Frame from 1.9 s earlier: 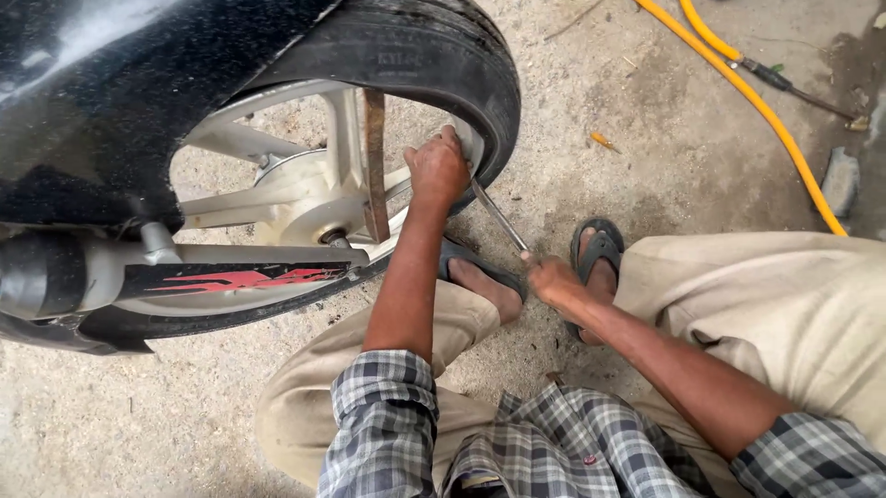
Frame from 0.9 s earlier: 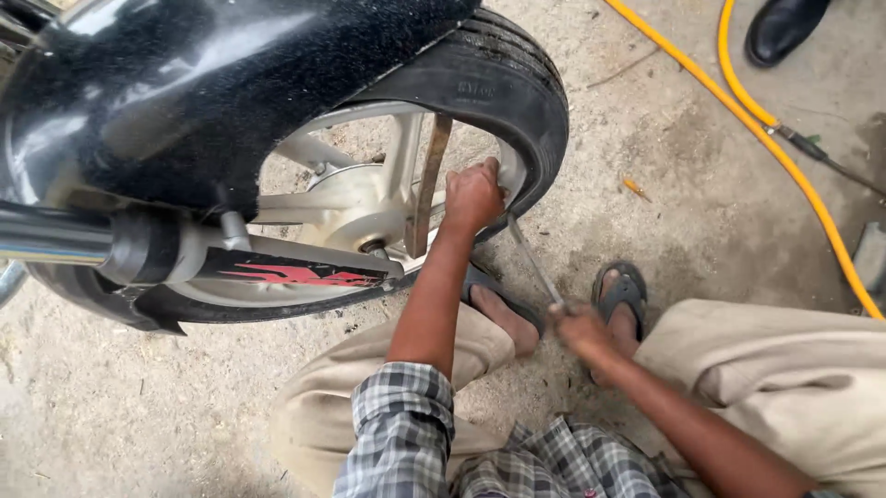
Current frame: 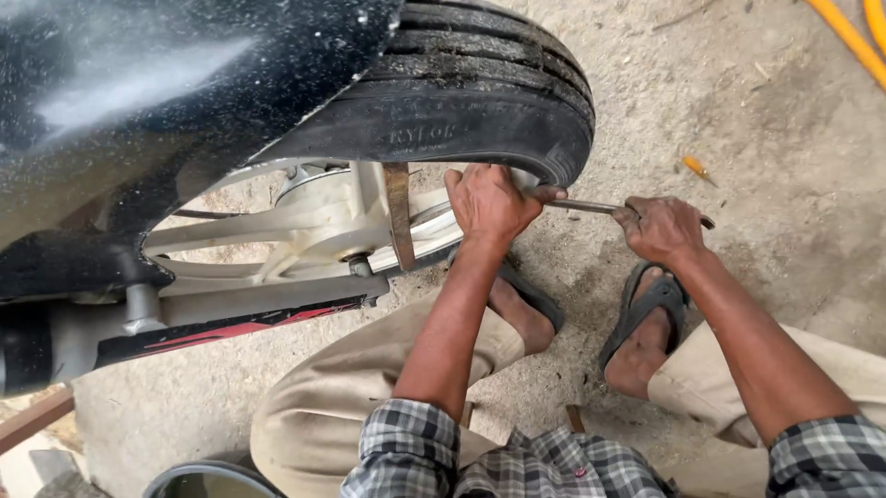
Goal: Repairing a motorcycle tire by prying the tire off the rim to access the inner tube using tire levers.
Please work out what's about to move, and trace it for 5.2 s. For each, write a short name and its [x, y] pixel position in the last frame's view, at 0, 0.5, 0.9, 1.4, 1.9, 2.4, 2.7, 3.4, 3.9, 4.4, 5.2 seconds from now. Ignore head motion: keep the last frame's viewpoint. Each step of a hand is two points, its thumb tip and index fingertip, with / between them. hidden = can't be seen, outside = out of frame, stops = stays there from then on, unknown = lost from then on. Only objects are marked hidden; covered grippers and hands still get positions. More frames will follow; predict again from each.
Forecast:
silver steel tire lever: [613, 210] [540, 305] [496, 275] [466, 361] [505, 283] [458, 420] stops
rusty tire lever with looped handle: [399, 212] [399, 212] [399, 212] [399, 212] [399, 212] [399, 212] [421, 186] [438, 179] [399, 232] [425, 212] [548, 223]
motorcycle front wheel with tire: [339, 214] [362, 210] [375, 212] [355, 205] [355, 205] [355, 205] [355, 205] [355, 205] [355, 205] [355, 205] [347, 195]
motorcycle front fork with black fender: [141, 332] [141, 332] [141, 332] [141, 332] [141, 332] [141, 332] [141, 332] [162, 284] [143, 296] [125, 308] [148, 285]
left hand: [560, 198]/[511, 186] [564, 198]/[514, 160] [532, 184]/[534, 163] [513, 276]/[501, 234] [431, 340]/[413, 297] [419, 310]/[387, 253] [301, 291]/[272, 289] [197, 291]/[168, 262] [180, 294]/[178, 248] [188, 297]/[152, 256] [241, 256]/[184, 256]
right hand: [612, 219]/[626, 211] [537, 282]/[528, 324] [493, 285]/[482, 294] [469, 304]/[460, 300] [497, 288]/[499, 283] [486, 243]/[507, 225] [437, 191]/[454, 181] [466, 185]/[481, 166] [411, 248]/[414, 222] [421, 254]/[431, 241] [571, 247]/[582, 237]

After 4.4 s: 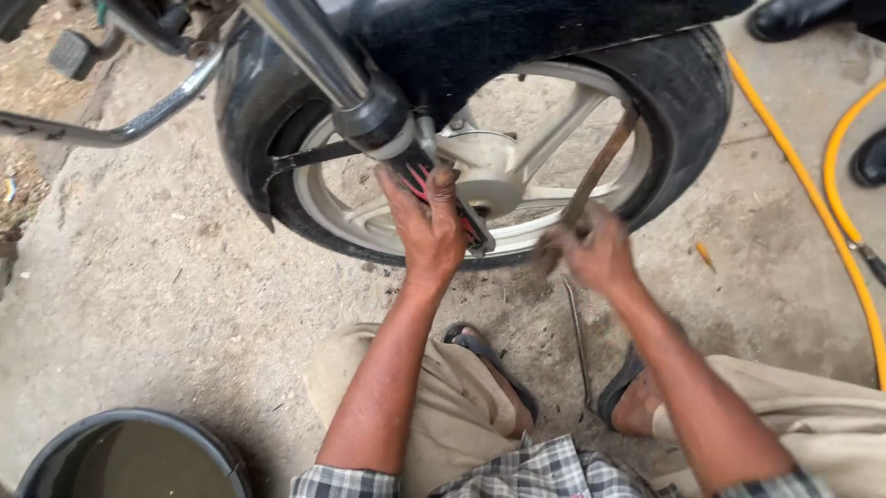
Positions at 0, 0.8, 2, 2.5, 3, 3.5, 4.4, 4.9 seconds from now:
rusty tire lever with looped handle: [584, 191] [603, 257] [713, 306] [678, 318] stops
motorcycle front wheel with tire: [482, 177] [480, 175] [483, 210] [468, 224] [482, 225] [478, 230] [477, 240] [467, 253]
motorcycle front fork with black fender: [411, 162] [405, 160] [354, 189] [519, 108] [532, 112] [532, 112] [532, 112] [331, 207]
left hand: [448, 174]/[394, 145] [454, 171]/[388, 161] [418, 198]/[393, 182] [393, 201]/[373, 186] [519, 384]/[417, 354] [503, 365]/[449, 369] [525, 400]/[445, 386] [665, 429]/[529, 368]
right hand: [548, 230]/[553, 225] [620, 280]/[629, 275] [713, 333]/[695, 311] [561, 407]/[539, 370] [522, 316]/[464, 282] [475, 337]/[447, 323] [535, 433]/[495, 361] [586, 414]/[600, 331]

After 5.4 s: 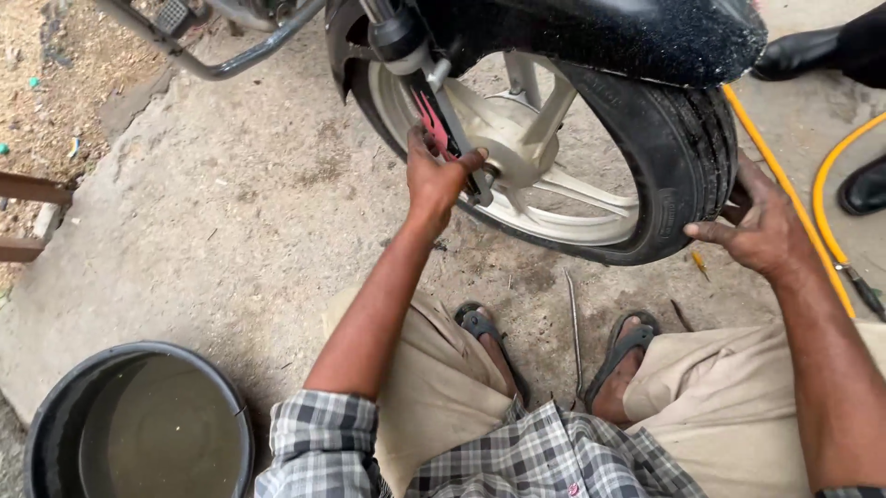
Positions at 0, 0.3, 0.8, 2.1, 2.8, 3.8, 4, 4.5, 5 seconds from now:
silver steel tire lever: [576, 336] [576, 336] [576, 336] [576, 336] [770, 250] [714, 179] [742, 131] outside [826, 116]
motorcycle front wheel with tire: [512, 142] [510, 134] [514, 124] [513, 127] [522, 147] [502, 110] [499, 104] [506, 99] [515, 90]
motorcycle front fork with black fender: [422, 94] [413, 96] [416, 94] [416, 104] [434, 93] [441, 56] stops
left hand: [477, 152]/[398, 117] [474, 120]/[457, 115] [480, 130]/[468, 123] [482, 141]/[458, 127] [489, 142]/[464, 125] [592, 46]/[597, 18] [596, 42]/[587, 11] [604, 35]/[590, 10] [610, 26]/[612, 1]
right hand: [672, 241]/[707, 150] [617, 272]/[653, 229] [705, 105]/[761, 67] [594, 307]/[599, 300] [706, 270]/[719, 264] [737, 254]/[748, 220] [761, 198]/[769, 169] [797, 84]/[836, 101] [805, 208]/[790, 176]

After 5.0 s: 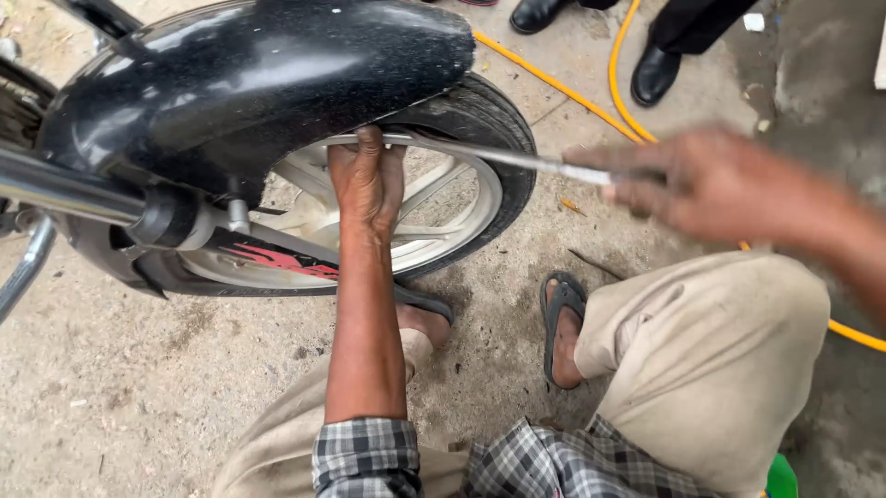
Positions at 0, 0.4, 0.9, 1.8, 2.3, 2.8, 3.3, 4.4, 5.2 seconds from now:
silver steel tire lever: [574, 172] [458, 243] [492, 232] [608, 154] [455, 248] [592, 241] [588, 210] [562, 277] [524, 273]
motorcycle front wheel with tire: [325, 221] [328, 227] [334, 227] [334, 217] [342, 218] [339, 216] [344, 215] [345, 218] [354, 212]
left hand: [371, 134]/[365, 98] [373, 153]/[382, 120] [415, 152]/[405, 120] [469, 149]/[448, 125] [475, 168]/[448, 127] [502, 171]/[448, 132] [503, 173]/[453, 134] [498, 174]/[463, 141] [501, 180]/[461, 149]
right hand: [614, 212]/[590, 181] [476, 316]/[483, 271] [522, 272]/[531, 238] [653, 165]/[673, 154] [443, 292]/[439, 293] [624, 268]/[626, 246] [613, 227]/[621, 228] [580, 299]/[592, 286] [547, 305]/[554, 328]

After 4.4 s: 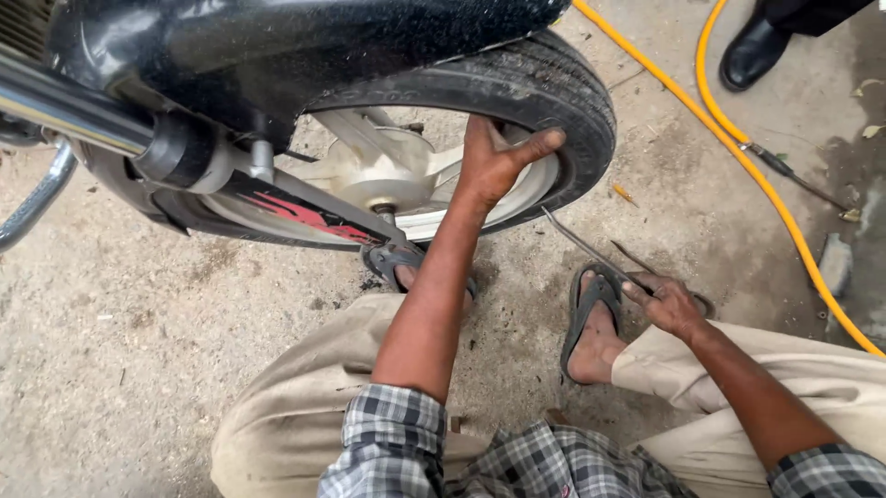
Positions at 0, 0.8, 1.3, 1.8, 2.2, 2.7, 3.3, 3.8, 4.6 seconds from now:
silver steel tire lever: [606, 263] [566, 251] [503, 249] [515, 292] [498, 275] [491, 266] [480, 308] stops
motorcycle front wheel with tire: [381, 173] [392, 167] [397, 183] [391, 189] [391, 189] [376, 181] [381, 173] [393, 172] [394, 176]
motorcycle front fork with black fender: [255, 187] [255, 187] [255, 187] [255, 187] [255, 187] [269, 216] [277, 204] stops
left hand: [563, 139]/[524, 95] [565, 147]/[521, 105] [574, 153]/[532, 103] [504, 265]/[478, 232] [404, 258]/[355, 258] [380, 213]/[358, 206] [385, 211]/[362, 207] [381, 213]/[364, 214] [388, 219]/[368, 205]
right hand: [620, 287]/[634, 275] [582, 289]/[585, 313] [448, 274]/[428, 276] [476, 318]/[473, 318] [470, 309]/[470, 311] [469, 303]/[476, 300] [521, 318]/[531, 319] [579, 147]/[543, 131] [624, 112]/[599, 95]

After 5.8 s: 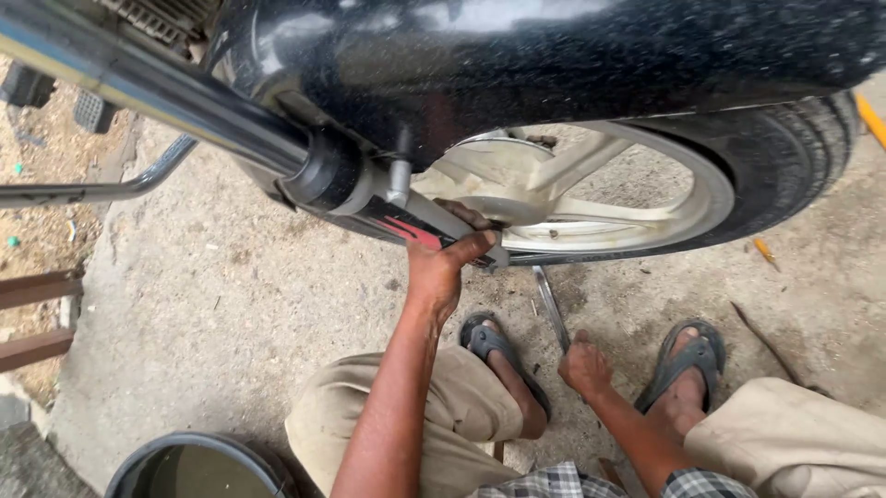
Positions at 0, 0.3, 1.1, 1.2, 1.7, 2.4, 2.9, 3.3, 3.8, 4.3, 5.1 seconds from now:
silver steel tire lever: [556, 322] [612, 326] outside outside outside outside [663, 323] [735, 277] [849, 321] outside [664, 292]
left hand: [492, 247]/[468, 221] [511, 270]/[490, 269] [669, 121]/[624, 74] [671, 116]/[614, 69] [677, 105]/[623, 75] [681, 121]/[635, 90] [654, 135]/[632, 103] [652, 139]/[627, 106] [651, 132]/[623, 102] [649, 131]/[625, 106] [660, 152]/[628, 120]
right hand: [572, 360]/[580, 352] [632, 348]/[640, 350] outside outside outside outside [583, 328]/[585, 329] [694, 291]/[700, 293] [853, 338]/[845, 315] outside [592, 282]/[589, 276]

